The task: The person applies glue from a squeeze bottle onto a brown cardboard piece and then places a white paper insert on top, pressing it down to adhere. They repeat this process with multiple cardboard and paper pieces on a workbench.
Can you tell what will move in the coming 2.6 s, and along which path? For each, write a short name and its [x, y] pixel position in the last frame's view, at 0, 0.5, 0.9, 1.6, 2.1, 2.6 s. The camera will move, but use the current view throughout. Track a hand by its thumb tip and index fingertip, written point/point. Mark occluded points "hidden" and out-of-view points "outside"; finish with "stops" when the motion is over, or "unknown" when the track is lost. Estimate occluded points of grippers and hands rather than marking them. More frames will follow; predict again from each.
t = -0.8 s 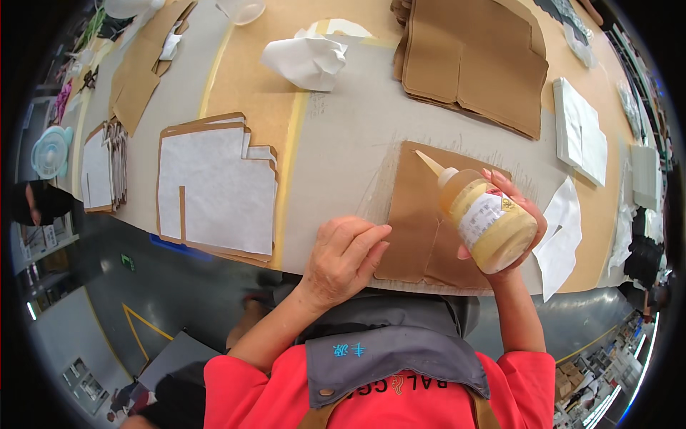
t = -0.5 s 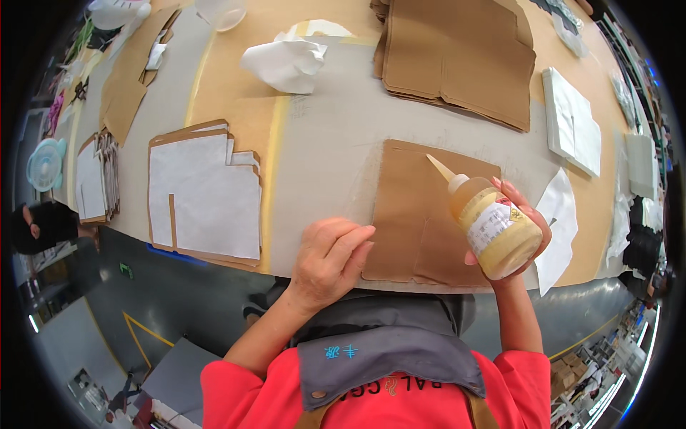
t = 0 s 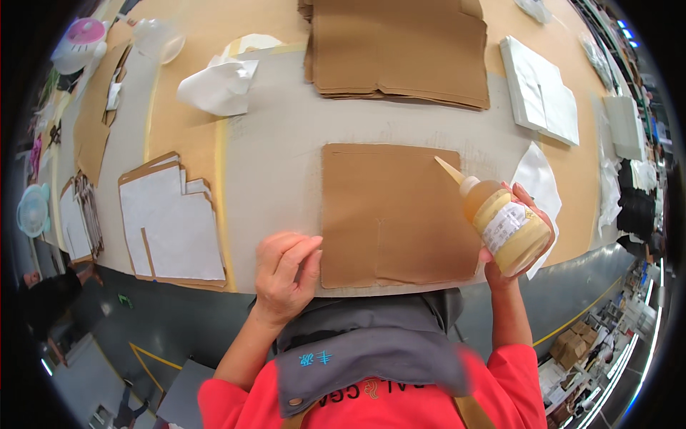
glue squeeze bottle: [505, 224] [527, 217] [523, 246] [538, 262] [530, 292] [524, 305]
left hand: [312, 250]/[314, 240] [307, 249]/[311, 239] [306, 248]/[309, 238] [299, 245]/[305, 236] [299, 242]/[304, 231] [298, 241]/[303, 230]
right hand: [464, 262]/[533, 208] [516, 247]/[552, 204] [507, 278]/[550, 228] [531, 285]/[562, 249] [521, 316]/[553, 277] [523, 327]/[544, 292]

